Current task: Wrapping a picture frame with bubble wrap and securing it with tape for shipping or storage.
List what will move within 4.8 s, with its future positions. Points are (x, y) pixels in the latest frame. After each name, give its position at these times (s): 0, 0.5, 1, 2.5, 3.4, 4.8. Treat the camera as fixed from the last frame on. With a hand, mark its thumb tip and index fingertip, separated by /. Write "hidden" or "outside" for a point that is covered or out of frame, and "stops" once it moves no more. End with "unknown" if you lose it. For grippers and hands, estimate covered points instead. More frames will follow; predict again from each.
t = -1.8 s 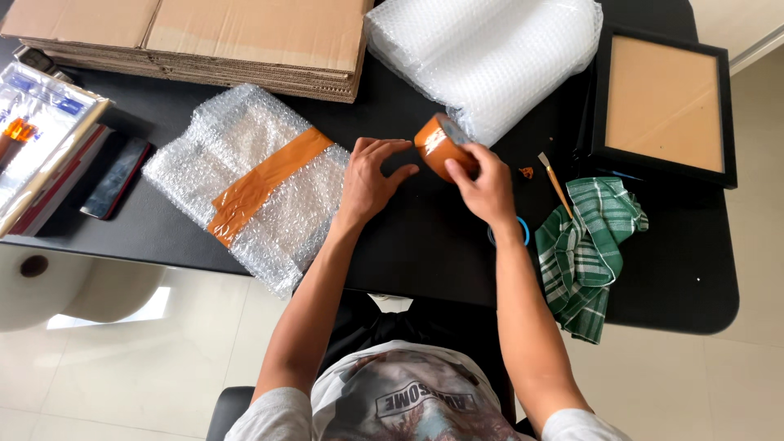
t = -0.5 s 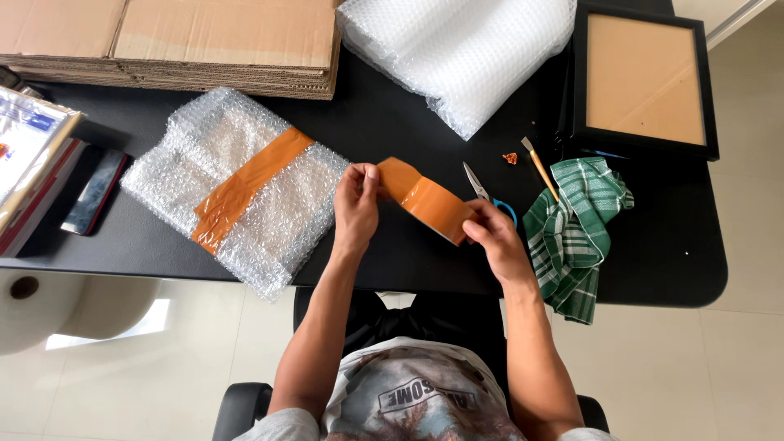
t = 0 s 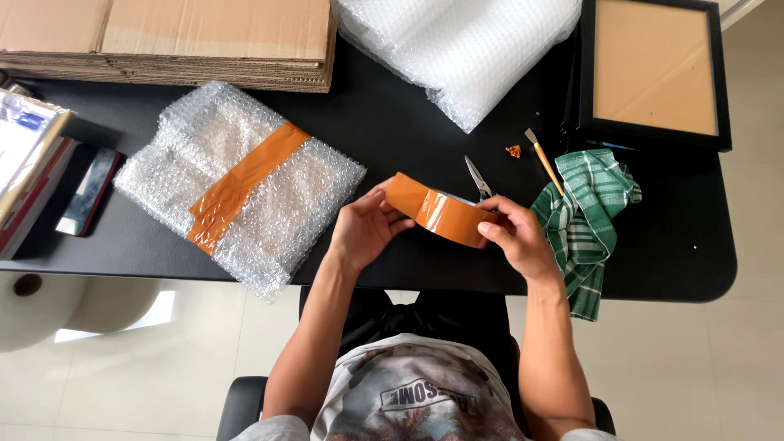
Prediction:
orange packing tape roll: (458, 218) (463, 205) (445, 155) (278, 178) stops
blue-handled scissors: (481, 186) (481, 186) (481, 186) (442, 198) (463, 142) (487, 204)
short strip of orange tape: hidden hidden hidden hidden (403, 103) (393, 176)
left hand: (379, 191)/(399, 180) (391, 190)/(368, 165) (354, 168)/(326, 147) (380, 171)/(379, 165) (405, 90)/(397, 93) (387, 259)/(373, 234)
right hand: (478, 228)/(472, 214) (487, 216)/(492, 217) (461, 182)/(471, 156) (468, 208)/(462, 163) (461, 156)/(489, 136) (406, 152)/(409, 158)

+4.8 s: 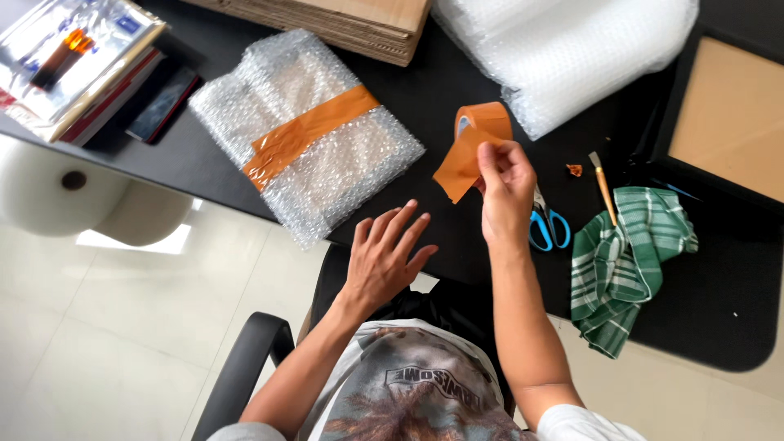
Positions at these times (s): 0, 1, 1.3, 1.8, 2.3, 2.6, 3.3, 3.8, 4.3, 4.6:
bubble-wrapped picture frame: (306, 135) (306, 135) (306, 135) (297, 133) (288, 132) (309, 123) (363, 79) (348, 78) (337, 86) (339, 82)
short strip of orange tape: (463, 164) (376, 206) (374, 199) (364, 207) (335, 181) (353, 161) (381, 98) (373, 73) (334, 36) (339, 42)
left hand: (435, 242)/(429, 215) (348, 238)/(350, 195) (346, 230)/(353, 189) (327, 220)/(331, 206) (299, 207)/(303, 186) (318, 177)/(300, 154) (338, 86)/(336, 67) (337, 65)/(330, 37) (325, 63)/(314, 46) (315, 33)/(319, 25)
right hand: (483, 143)/(484, 150) (359, 181)/(372, 187) (364, 172)/(404, 184) (382, 136)/(403, 151) (378, 113)/(388, 95) (404, 90)/(408, 77) (503, 86)/(496, 79) (397, 74)/(381, 98) (370, 15)/(359, 38) (372, 32)/(361, 53)

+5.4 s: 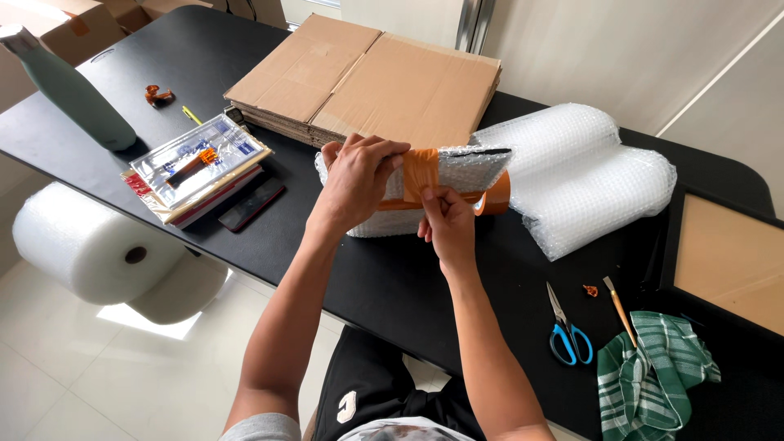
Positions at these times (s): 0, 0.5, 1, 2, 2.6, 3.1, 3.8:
bubble-wrapped picture frame: (414, 190) (411, 191) (418, 205) (426, 278) (431, 286) (400, 295) (406, 269)
short strip of orange tape: (420, 173) (418, 167) (422, 184) (461, 348) (480, 342) (444, 283) (399, 210)
left hand: (400, 161)/(408, 156) (404, 184)/(405, 152) (418, 201)/(404, 176) (440, 358)/(436, 319) (375, 244)/(357, 236) (342, 344)/(321, 372) (454, 374)/(448, 375)
right hand: (426, 191)/(421, 202) (422, 180)/(424, 214) (428, 187)/(431, 175) (503, 341)/(502, 322) (484, 324)/(494, 322) (441, 270)/(443, 246) (388, 282)/(379, 266)

